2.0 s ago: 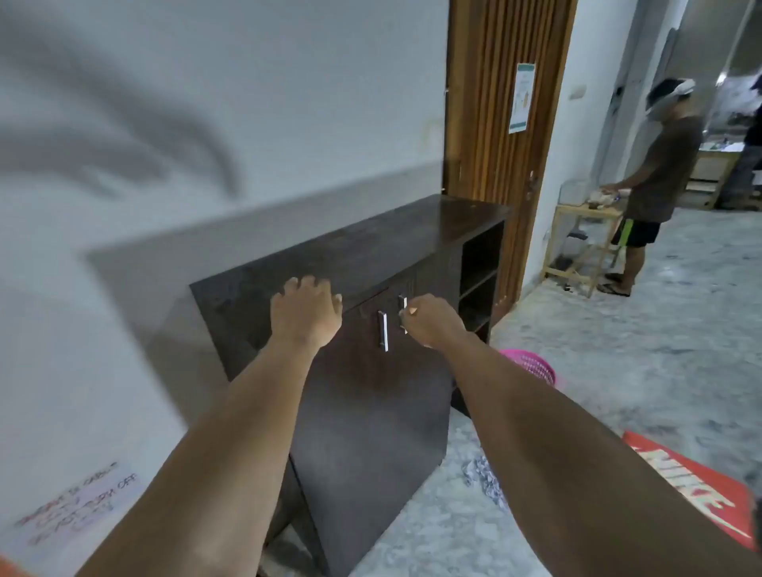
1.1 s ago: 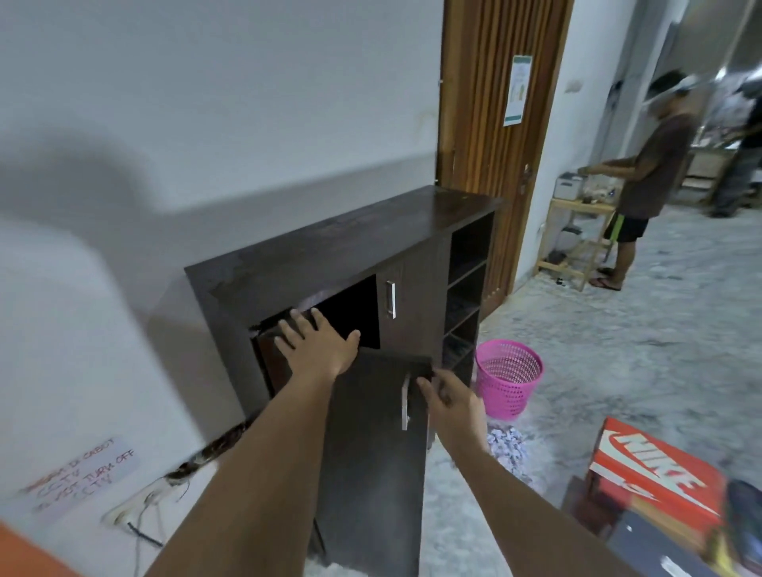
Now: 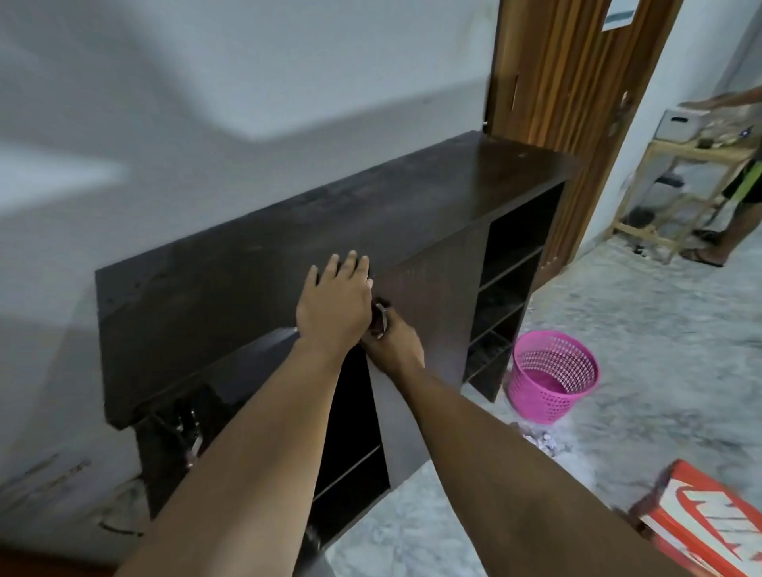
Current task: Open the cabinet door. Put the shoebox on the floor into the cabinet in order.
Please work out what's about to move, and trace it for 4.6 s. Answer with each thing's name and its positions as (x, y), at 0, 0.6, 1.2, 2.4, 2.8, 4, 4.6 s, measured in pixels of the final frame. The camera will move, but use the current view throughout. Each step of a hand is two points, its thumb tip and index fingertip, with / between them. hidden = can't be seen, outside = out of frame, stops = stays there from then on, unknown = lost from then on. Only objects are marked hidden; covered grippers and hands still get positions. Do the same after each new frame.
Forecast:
dark brown cabinet door: (429, 339) (496, 398) (539, 364) (473, 407) stops
black Onitsuka Tiger shoebox: hidden hidden hidden outside outside (337, 470) (344, 458)
left hand: (366, 280)/(362, 255) (362, 288)/(359, 256) (436, 319)/(419, 260) outside outside (318, 495)/(322, 493) (423, 504)/(425, 511)
right hand: (355, 329)/(374, 311) (516, 385)/(531, 380) (568, 332)/(662, 335) outside outside (362, 462)/(367, 452) (445, 508)/(443, 511)

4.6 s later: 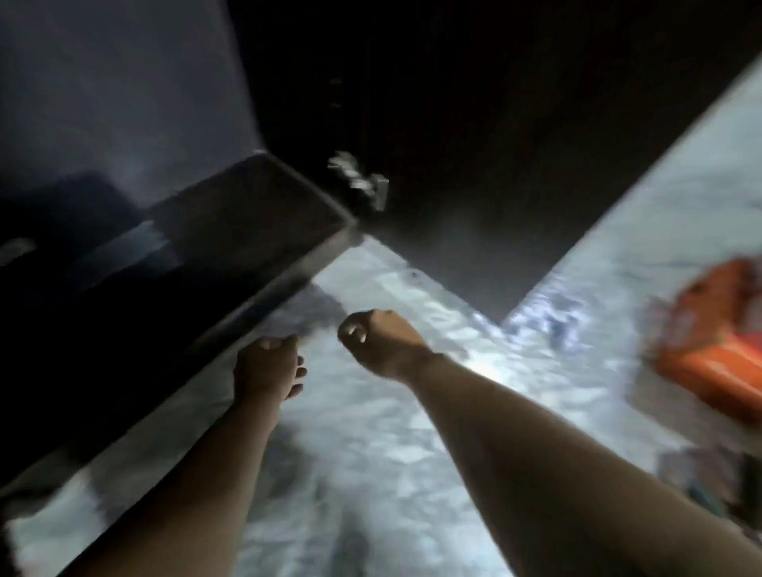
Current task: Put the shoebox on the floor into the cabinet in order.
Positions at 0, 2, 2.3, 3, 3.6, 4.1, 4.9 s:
black patterned Skechers Foamies shoebox: outside outside outside outside outside (443, 436) outside
left hand: (295, 338)/(301, 351) outside outside (537, 388)/(524, 406) (738, 515)/(711, 520) (297, 425)/(270, 445) outside
right hand: (348, 335)/(346, 343) (28, 229)/(35, 199) outside (710, 394)/(690, 399) outside (521, 446)/(531, 414) outside

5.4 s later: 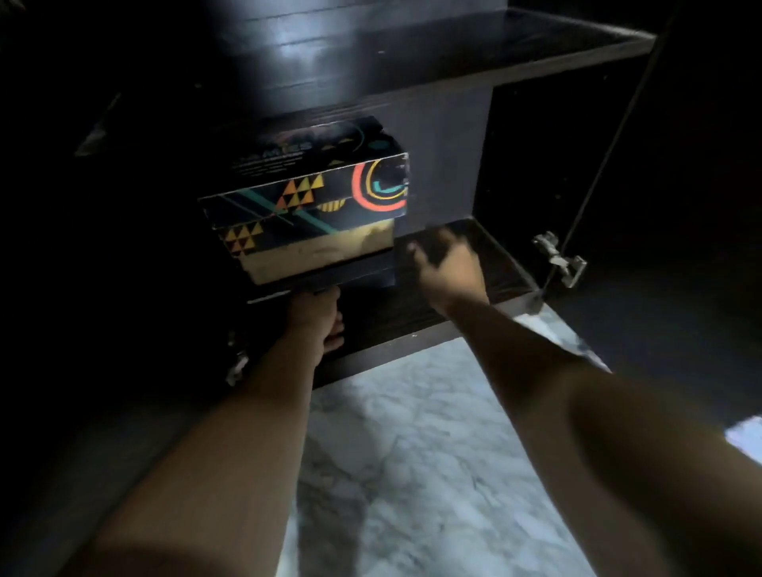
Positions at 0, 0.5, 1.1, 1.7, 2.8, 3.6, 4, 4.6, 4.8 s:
red GoWalk 4 shoebox: hidden hidden hidden outside (444, 246) hidden hidden (421, 246) (421, 246)
left hand: (338, 287)/(343, 302) outside unknown
right hand: (408, 247)/(425, 231) outside unknown

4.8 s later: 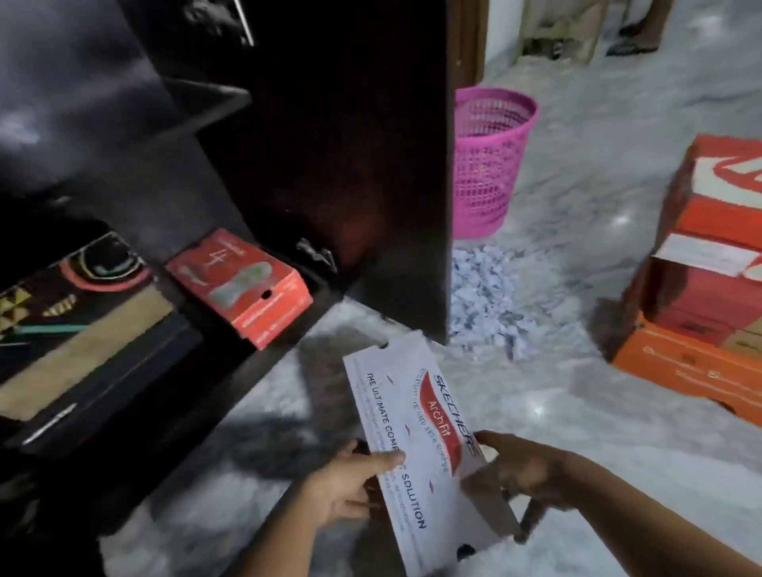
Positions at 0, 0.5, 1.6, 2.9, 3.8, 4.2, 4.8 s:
white Skechers Arch Fit shoebox: (426, 452) (282, 303) (213, 242) hidden (234, 259) stops
red Nike shoebox: (720, 208) hidden hidden outside outside outside outside
left hand: (413, 455)/(378, 442) (289, 325)/(291, 324) (204, 260)/(202, 287) (761, 163)/(696, 202) outside outside outside
right hand: (466, 494)/(458, 450) (345, 299)/(347, 294) (257, 241)/(270, 215) outside (376, 270)/(464, 139) outside/(36, 15) outside

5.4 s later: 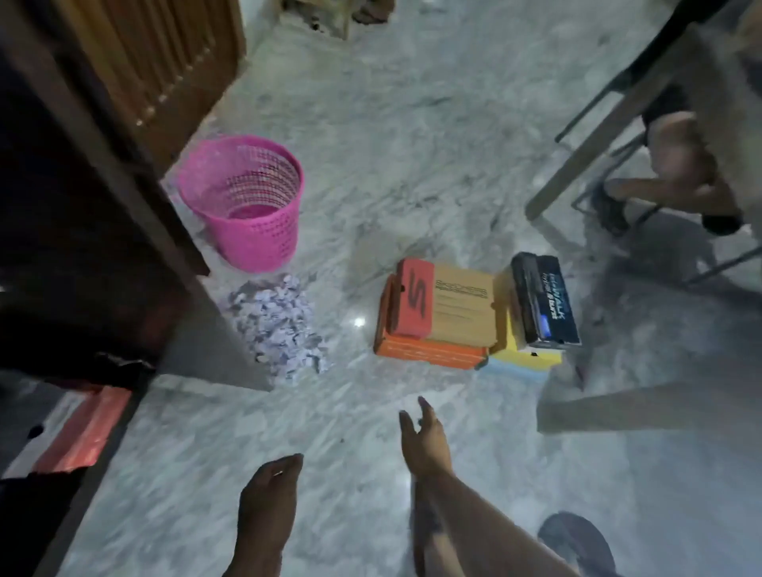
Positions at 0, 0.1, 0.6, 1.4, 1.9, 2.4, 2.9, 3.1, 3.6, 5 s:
tan and red Skechers Performance shoebox: (445, 303) (445, 303) (423, 308) (289, 509) outside hidden hidden hidden hidden outside
orange Dr. Osha shoebox: (426, 347) (426, 347) (426, 347) (426, 347) (426, 347) (426, 347) (426, 347) (426, 347) (426, 322) hidden
left hand: (301, 457)/(302, 466) (368, 411)/(367, 418) (407, 309)/(394, 316) outside unknown
right hand: (401, 413)/(417, 398) (472, 387)/(485, 381) (475, 327)/(486, 323) (329, 523)/(313, 486) outside outside (412, 376)/(428, 392) (473, 344)/(485, 356) (466, 343)/(475, 342) unknown

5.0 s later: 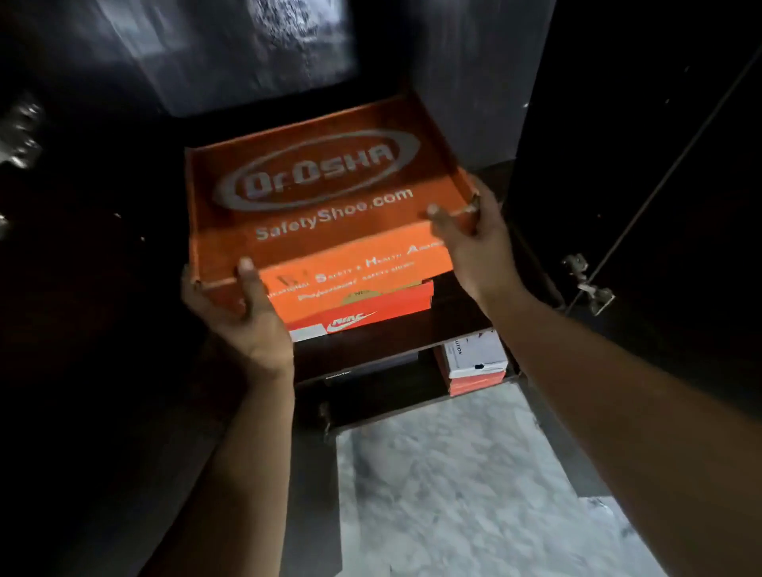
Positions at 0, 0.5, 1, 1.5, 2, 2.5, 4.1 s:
orange Dr. Osha shoebox: (331, 208) (350, 197) (350, 197) (350, 197) (350, 197) (350, 197) hidden
black GoWalk Hyper Burst shoebox: outside outside outside outside outside (524, 409) hidden
left hand: (249, 263)/(210, 269) (313, 200)/(294, 210) outside outside outside (545, 515)/(496, 471) outside
right hand: (431, 219)/(454, 192) (487, 228)/(523, 222) outside outside unknown

